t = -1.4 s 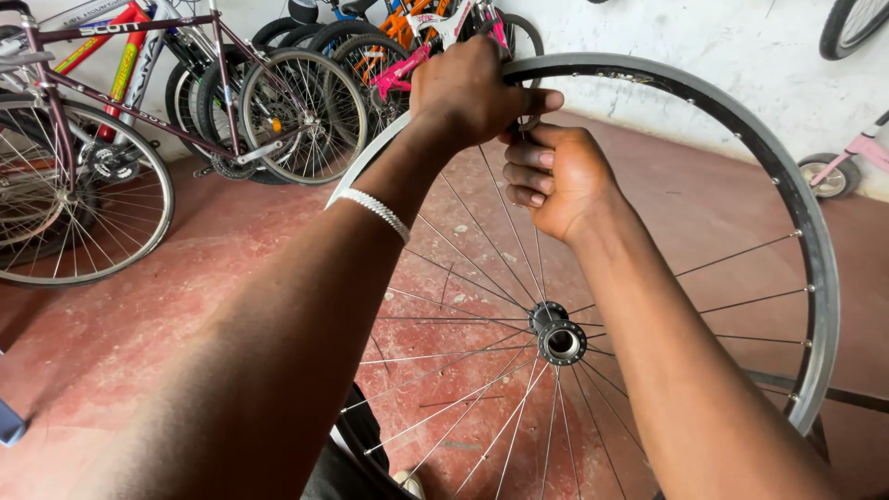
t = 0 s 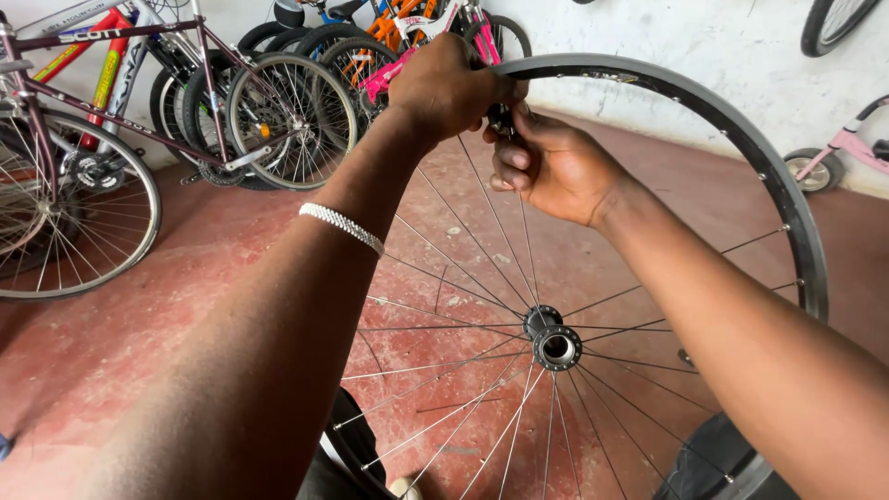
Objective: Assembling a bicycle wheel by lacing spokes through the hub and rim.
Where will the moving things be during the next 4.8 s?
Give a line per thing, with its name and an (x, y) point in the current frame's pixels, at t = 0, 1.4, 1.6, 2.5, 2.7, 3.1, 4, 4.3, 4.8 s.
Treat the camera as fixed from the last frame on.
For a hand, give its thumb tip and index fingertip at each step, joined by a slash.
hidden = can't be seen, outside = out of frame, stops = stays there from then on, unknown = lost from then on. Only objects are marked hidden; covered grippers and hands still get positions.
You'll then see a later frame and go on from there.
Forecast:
thin metal spoke: (526, 229) (531, 241) (527, 236) (520, 201) (519, 201) (518, 213) (522, 223) (528, 238) (528, 243)
left hand: (517, 88)/(484, 103) (515, 95)/(481, 90) (520, 72)/(488, 110) (511, 65)/(486, 113) (511, 64)/(489, 109) (501, 61)/(477, 107) (502, 86)/(485, 113) (509, 83)/(482, 112) (502, 91)/(479, 112)
right hand: (513, 115)/(494, 134) (495, 119)/(518, 134) (500, 110)/(499, 135) (498, 112)/(494, 134) (495, 129)/(498, 144) (494, 97)/(482, 118) (495, 120)/(505, 111) (506, 86)/(500, 112) (509, 104)/(488, 136)

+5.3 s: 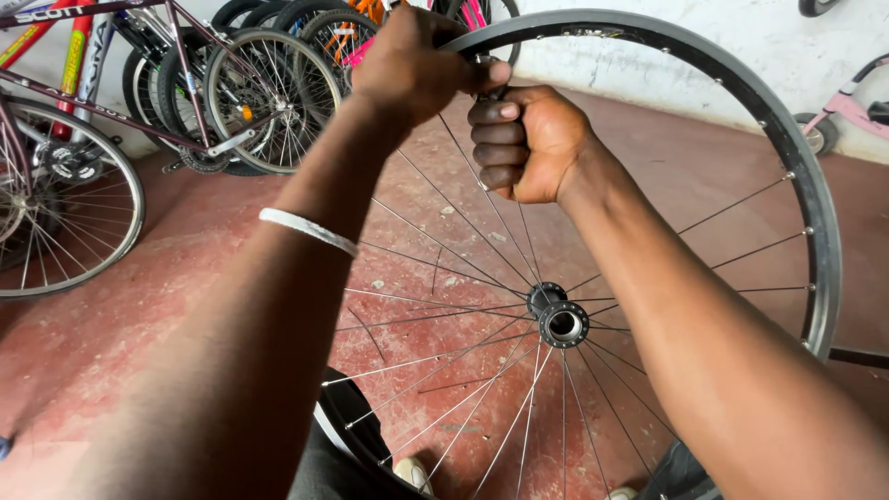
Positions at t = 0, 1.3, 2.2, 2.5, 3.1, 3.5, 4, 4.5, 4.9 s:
round black spoke wrench: (488, 86) (490, 96) (486, 105) (484, 98) (477, 80) (478, 94) (476, 92) (483, 82) (474, 82)
thin metal spoke: (522, 217) (522, 212) (523, 217) (521, 225) (517, 221) (522, 224) (520, 215) (515, 204) (512, 200)
left hand: (493, 78)/(467, 64) (494, 61)/(462, 69) (501, 56)/(452, 57) (500, 27)/(458, 69) (478, 78)/(465, 70) (498, 63)/(443, 44) (493, 47)/(449, 63) (486, 57)/(460, 73) (481, 52)/(435, 56)
right hand: (487, 110)/(516, 113) (484, 109)/(484, 113) (469, 113)/(490, 98) (475, 88)/(470, 86) (483, 84)/(473, 110) (479, 106)/(478, 116) (465, 91)/(486, 90) (479, 103)/(491, 95) (477, 89)/(475, 97)

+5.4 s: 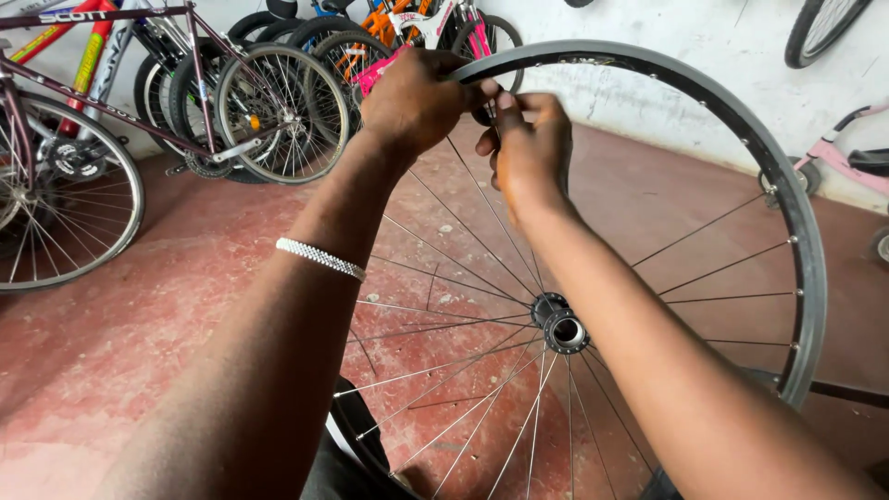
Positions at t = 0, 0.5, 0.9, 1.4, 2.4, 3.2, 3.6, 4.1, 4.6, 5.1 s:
round black spoke wrench: (486, 111) (481, 103) (477, 96) (482, 103) (491, 133) hidden hidden (596, 108) (574, 116) (568, 125)
thin metal spoke: (533, 258) (527, 230) (529, 239) (529, 241) (514, 210) (558, 207) (563, 191) (556, 195) stops
left hand: (492, 86)/(483, 94) (480, 56)/(474, 89) (473, 54)/(480, 67) (472, 64)/(474, 70) (466, 66)/(467, 78) (572, 58)/(574, 62) (577, 59)/(574, 61) (556, 64)/(567, 62) (564, 62)/(567, 65) (552, 61)/(566, 66)
right hand: (507, 94)/(493, 112) (479, 77)/(482, 111) (480, 97)/(500, 102) (502, 87)/(484, 113) (470, 115)/(475, 114) (565, 87)/(571, 85) (579, 74)/(568, 77) (556, 85)/(566, 92) (576, 80)/(558, 84) (555, 91)/(557, 85)

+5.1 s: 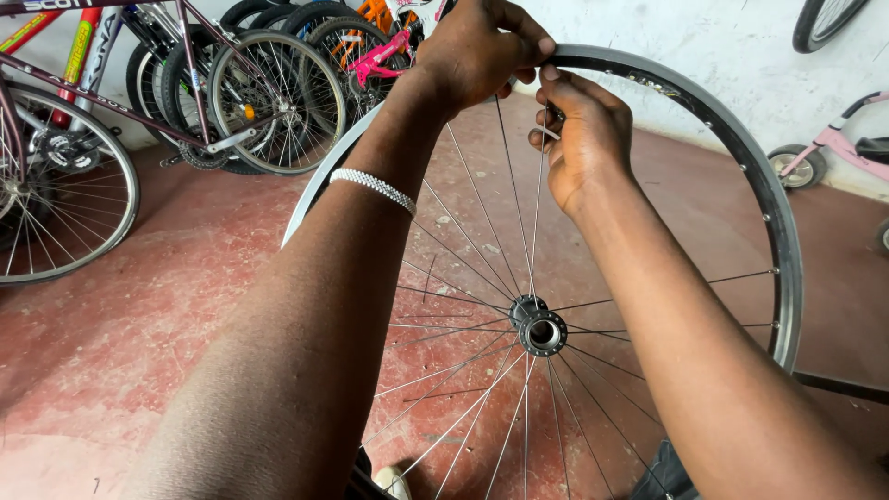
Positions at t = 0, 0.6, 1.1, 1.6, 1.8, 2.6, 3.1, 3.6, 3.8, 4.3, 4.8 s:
round black spoke wrench: (553, 117) (551, 115) (552, 116) (549, 128) (552, 116) (552, 115) (549, 111) (575, 95) (548, 112) (569, 146) (612, 189)
thin metal spoke: (538, 192) (540, 196) (540, 192) (538, 194) (540, 196) (538, 199) (539, 205) (536, 203) (538, 208) (544, 196) (580, 171)
left hand: (535, 49)/(550, 54) (541, 48)/(547, 54) (525, 53)/(547, 52) (540, 47)/(549, 53) (547, 44)/(547, 50) (544, 40)/(544, 49) (540, 45)/(543, 51) (542, 42)/(540, 55) (542, 41)/(540, 55) (537, 44)/(540, 50) (532, 52)/(530, 71)
right hand: (539, 80)/(542, 74) (540, 76)/(544, 73) (536, 75)/(544, 72) (535, 70)/(546, 74) (543, 71)/(546, 70) (546, 64)/(538, 74) (539, 74)/(544, 72) (534, 70)/(545, 74) (542, 66)/(544, 68) (541, 126)/(537, 131) (573, 163)/(564, 180)

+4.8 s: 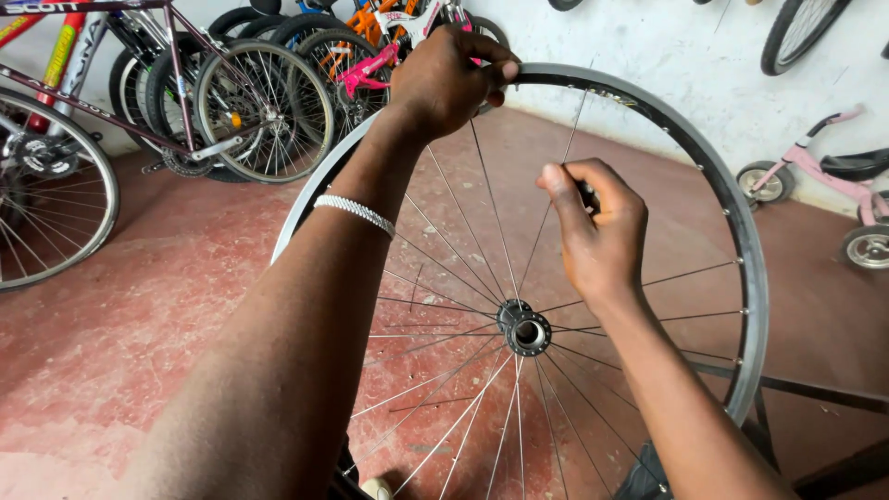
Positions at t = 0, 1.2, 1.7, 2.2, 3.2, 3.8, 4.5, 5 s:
round black spoke wrench: (586, 197) (553, 273) (526, 132) hidden hidden hidden hidden hidden
thin metal spoke: (557, 181) hidden (479, 410) stops
left hand: (512, 70)/(511, 87) (507, 77)/(510, 85) (509, 90)/(507, 80) (512, 85)/(494, 67) (500, 66)/(516, 71) (502, 61)/(506, 69) (491, 72)/(520, 73) (471, 79)/(484, 105)
right hand: (551, 173)/(543, 189) (521, 243)/(515, 250) (514, 92)/(504, 103) (565, 39)/(553, 60) (561, 46)/(575, 78) stops

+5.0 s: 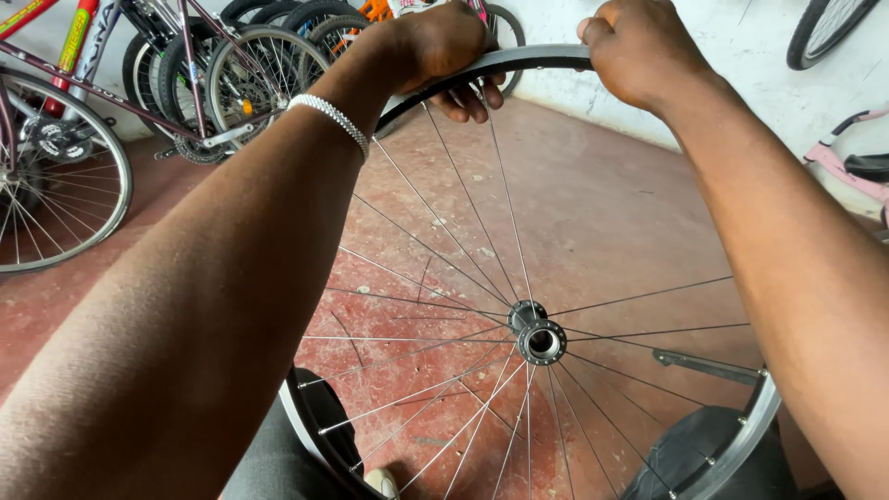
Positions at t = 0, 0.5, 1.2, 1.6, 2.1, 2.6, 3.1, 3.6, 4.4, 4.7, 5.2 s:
round black spoke wrench: hidden hidden (636, 7) (508, 202) (505, 240) (519, 250) (520, 242) (515, 248) (522, 258) (521, 255) (508, 247)
left hand: (489, 60)/(502, 88) (501, 41)/(504, 86) (552, 91)/(501, 104) (561, 30)/(501, 107) (552, 50)/(496, 108) (557, 47)/(490, 116) (550, 49)/(496, 105) (549, 50)/(495, 107) (555, 53)/(486, 117) stops
right hand: (589, 22)/(602, 58) (590, 19)/(607, 57) (642, 9)/outside (508, 164)/(505, 189) (518, 210)/(480, 243) (523, 248)/(490, 245) (511, 239)/(502, 238) (507, 228)/(503, 247) (532, 241)/(504, 251) (532, 240)/(502, 244) (519, 239)/(501, 239)

